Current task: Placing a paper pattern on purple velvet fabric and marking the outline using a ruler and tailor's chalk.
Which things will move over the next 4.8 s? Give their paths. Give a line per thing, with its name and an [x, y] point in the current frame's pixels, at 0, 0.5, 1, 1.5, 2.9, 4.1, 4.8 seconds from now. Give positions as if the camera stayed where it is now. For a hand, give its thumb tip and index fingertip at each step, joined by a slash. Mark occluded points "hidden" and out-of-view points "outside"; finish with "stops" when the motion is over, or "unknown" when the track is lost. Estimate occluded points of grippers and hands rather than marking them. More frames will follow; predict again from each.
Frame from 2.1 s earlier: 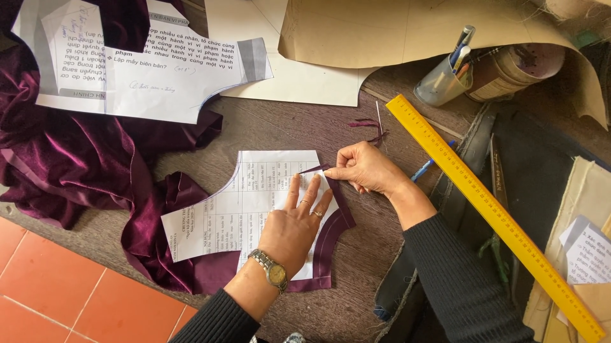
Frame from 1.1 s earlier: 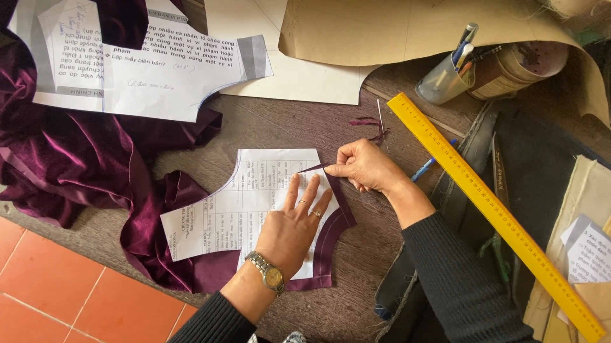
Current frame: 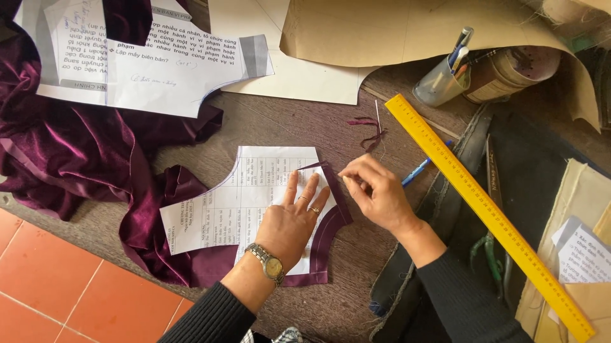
tiny sliver of tailor's chalk: [342, 177] [321, 178] hidden hidden [339, 182] [333, 182] [331, 176]
left hand: [287, 237]/[325, 195] [291, 247]/[325, 192] [300, 260]/[313, 204] [306, 267]/[310, 205] [305, 272]/[322, 201] [311, 274]/[326, 196] [310, 274]/[329, 194]
right hand: [345, 179]/[341, 176] [338, 186]/[323, 186] [324, 201]/[324, 188] [323, 200]/[323, 186] [340, 185]/[344, 181] [333, 183]/[344, 183] [334, 176]/[344, 180]

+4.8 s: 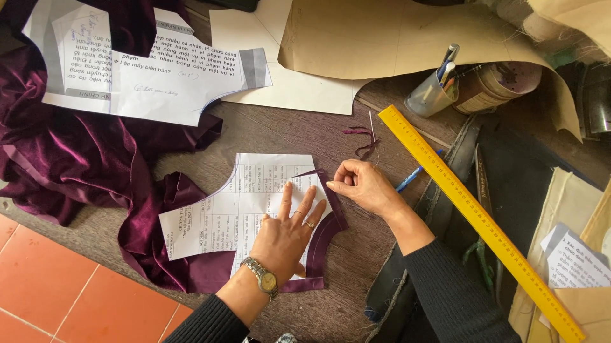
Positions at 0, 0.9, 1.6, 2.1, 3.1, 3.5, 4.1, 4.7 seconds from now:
tiny sliver of tailor's chalk: [327, 184] [324, 183] [322, 177] [321, 176] [321, 181] [328, 199] [325, 207] [325, 206]
right hand: [329, 184]/[339, 188] [328, 188]/[336, 185] [326, 181]/[334, 183] [324, 180]/[334, 183] [326, 185]/[335, 185] [333, 203]/[345, 201] [326, 210]/[345, 207] [326, 210]/[345, 207]

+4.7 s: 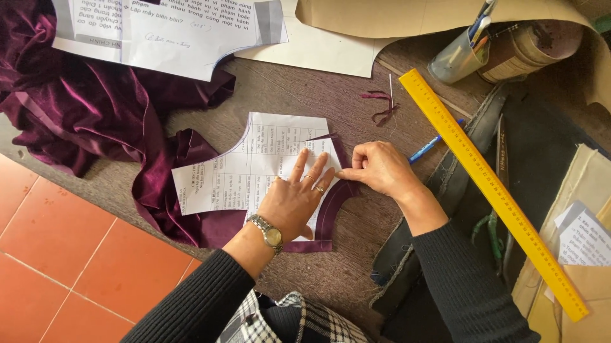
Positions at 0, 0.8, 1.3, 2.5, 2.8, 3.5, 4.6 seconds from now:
tiny sliver of tailor's chalk: [337, 174] [343, 167] [340, 165] [334, 138] stops
right hand: [339, 177]/[357, 176] [345, 172]/[360, 173] [344, 168]/[359, 171] [338, 142]/[344, 141] stops

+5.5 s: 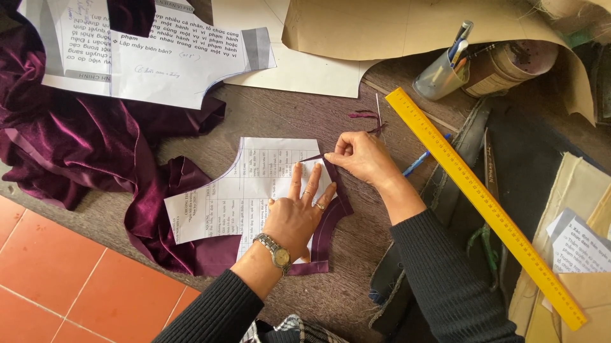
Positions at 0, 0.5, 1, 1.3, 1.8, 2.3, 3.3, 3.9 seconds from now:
white printed paper pattern with dart slit: [251, 192] [251, 192] [251, 192] [251, 192] [251, 192] [251, 192] [262, 189] outside
long yellow ruler: [488, 209] [488, 209] [488, 209] [488, 209] [488, 209] [491, 211] [443, 217] [278, 138]
tiny sliver of tailor's chalk: [325, 155] [322, 162] [325, 157] [327, 158] [398, 168] hidden hidden hidden
left hand: [303, 265]/[333, 188] [303, 267]/[333, 189] [306, 260]/[328, 189] [309, 261]/[327, 193] [305, 257]/[328, 192] [304, 259]/[327, 191] [174, 201]/[165, 204] outside
right hand: [328, 161]/[337, 160] [325, 165]/[337, 161] [327, 162]/[338, 158] [329, 163]/[340, 158] [398, 170]/[402, 167] [487, 232]/[511, 214] [458, 240]/[451, 236] [314, 199]/[309, 197]

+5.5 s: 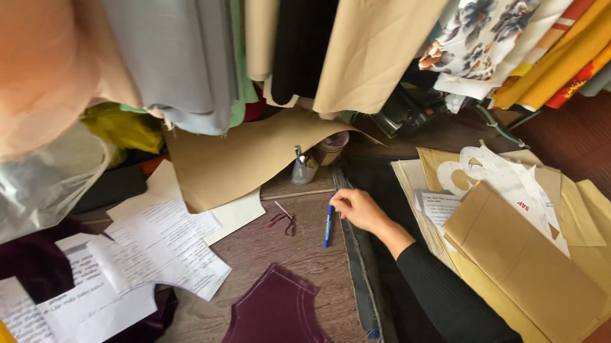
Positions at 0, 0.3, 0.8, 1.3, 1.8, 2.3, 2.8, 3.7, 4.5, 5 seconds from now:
white piece of tailor's chalk: hidden hidden hidden hidden [343, 202] [327, 301] [316, 305] [315, 329] [320, 333] outside
right hand: [334, 204]/[332, 206] [359, 169]/[354, 170] [330, 135]/[326, 131] [323, 147]/[322, 143] [344, 204]/[340, 194] [333, 301]/[326, 297] [321, 307]/[311, 301] [319, 329]/[317, 327] [321, 335]/[312, 333] outside/[314, 342]

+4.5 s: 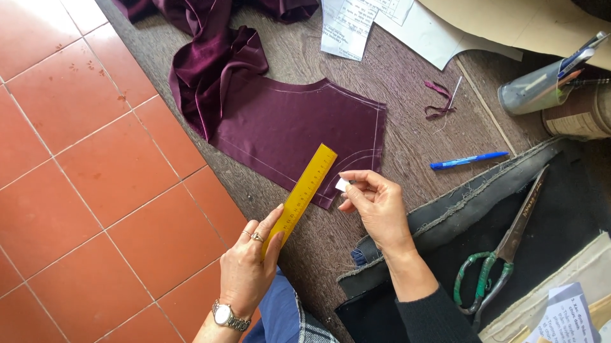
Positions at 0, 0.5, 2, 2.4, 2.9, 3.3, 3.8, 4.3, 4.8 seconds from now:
long yellow ruler: [277, 233] [276, 234] [215, 218] [194, 155] [283, 17] [337, 56] [336, 115] stops
white piece of tailor's chalk: [343, 185] [330, 187] [370, 191] [378, 184] [306, 184] [314, 159] [346, 198] [342, 194] [328, 189]
left hand: [279, 234]/[277, 206] [281, 234]/[278, 207] [222, 212]/[216, 193] [188, 143]/[188, 133] outside [317, 135]/[319, 119] [320, 146]/[321, 133] [323, 150]/[325, 135] [324, 148]/[325, 136]
right hand: [342, 186]/[339, 176] [327, 188]/[331, 183] [372, 191]/[366, 185] [376, 186]/[377, 185] [309, 184]/[308, 177] [315, 162]/[317, 159] [346, 200]/[351, 200] [338, 197]/[348, 194] [326, 195]/[335, 187]

